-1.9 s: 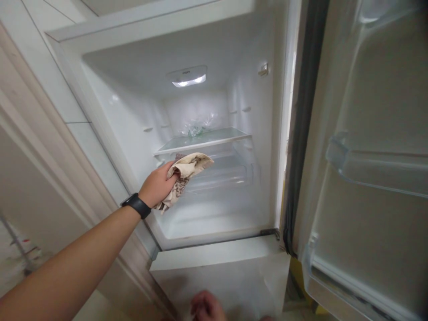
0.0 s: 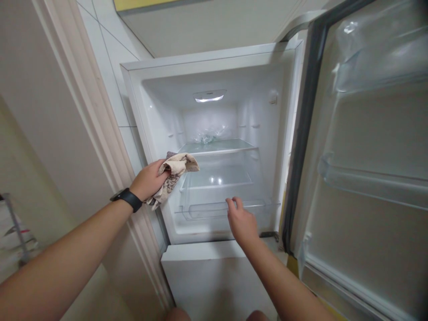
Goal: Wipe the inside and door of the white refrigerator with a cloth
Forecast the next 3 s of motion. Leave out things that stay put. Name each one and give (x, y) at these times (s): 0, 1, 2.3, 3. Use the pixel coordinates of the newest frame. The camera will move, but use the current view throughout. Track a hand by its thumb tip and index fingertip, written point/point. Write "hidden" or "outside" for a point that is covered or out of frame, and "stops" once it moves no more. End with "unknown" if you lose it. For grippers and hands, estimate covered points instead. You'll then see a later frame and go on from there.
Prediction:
beige patterned cloth: (173, 174) (180, 196) (202, 170) (231, 203)
clear plastic fridge drawer: (223, 192) (216, 213) stops
left hand: (170, 170)/(172, 165) (176, 195)/(179, 184) (199, 176)/(200, 169) (228, 205)/(230, 205)
right hand: (234, 212)/(228, 202) (227, 255)/(223, 245) (223, 257)/(219, 245) (224, 257)/(220, 245)

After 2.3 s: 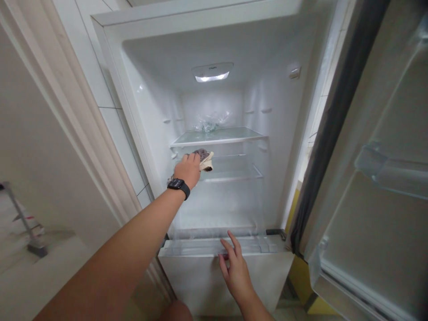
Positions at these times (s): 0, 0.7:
beige patterned cloth: (203, 161) (235, 198)
left hand: (198, 168)/(200, 159) (231, 200)/(233, 200)

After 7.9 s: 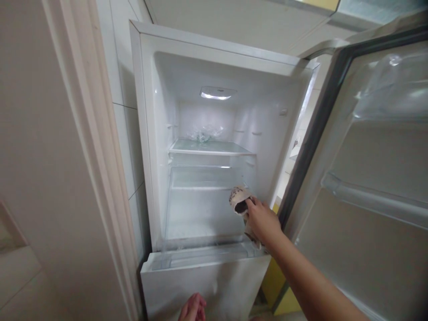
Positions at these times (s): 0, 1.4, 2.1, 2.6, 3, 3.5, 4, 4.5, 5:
beige patterned cloth: (242, 206) (245, 251) (185, 275) (235, 263) (243, 264) (233, 269) (230, 268) stops
right hand: (250, 210)/(246, 204) (251, 266)/(251, 245) (203, 296)/(195, 258) (241, 279)/(241, 253) (246, 279)/(246, 253) (240, 282)/(237, 257) (238, 281)/(236, 256) (236, 282)/(235, 260) (233, 283)/(234, 260)

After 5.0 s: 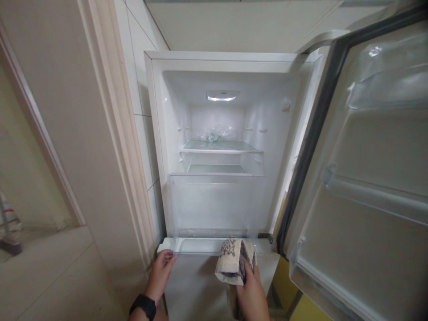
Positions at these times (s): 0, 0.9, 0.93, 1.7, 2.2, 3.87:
beige patterned cloth: (234, 262) (256, 181) (257, 177) (222, 178) (229, 178) (203, 226)

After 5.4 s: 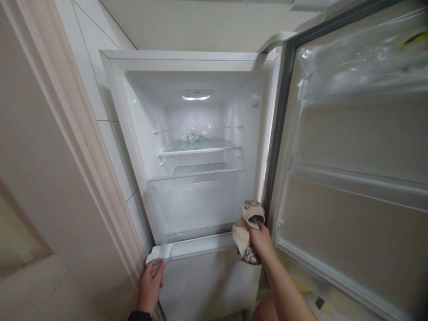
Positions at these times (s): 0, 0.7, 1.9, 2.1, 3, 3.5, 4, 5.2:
beige patterned cloth: (248, 231) (249, 210) (177, 265) (174, 268) (188, 262) (216, 298) (217, 298) (249, 242)
clear plastic fridge drawer: (197, 211) (195, 212) (201, 210) (201, 210) (202, 211) (203, 205) (205, 204) (202, 197)
right hand: (247, 220)/(247, 219) (246, 203)/(247, 198) (188, 281)/(184, 252) (186, 280)/(183, 253) (196, 276)/(193, 251) (213, 319)/(215, 293) (214, 317)/(215, 294) (250, 235)/(238, 236)

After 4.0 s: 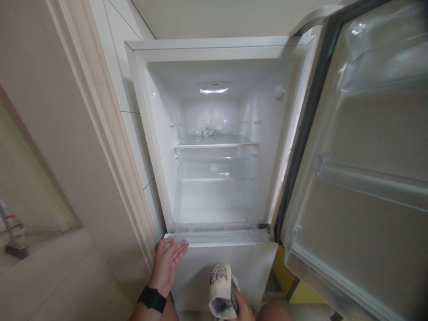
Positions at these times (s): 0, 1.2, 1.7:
beige patterned cloth: (223, 292) (261, 244) hidden
clear plastic fridge drawer: (217, 200) (215, 192) (213, 179)
left hand: (178, 238)/(174, 242) (172, 209)/(169, 211) (177, 183)/(175, 182)
right hand: (219, 309)/(222, 288) (263, 237)/(250, 235) unknown

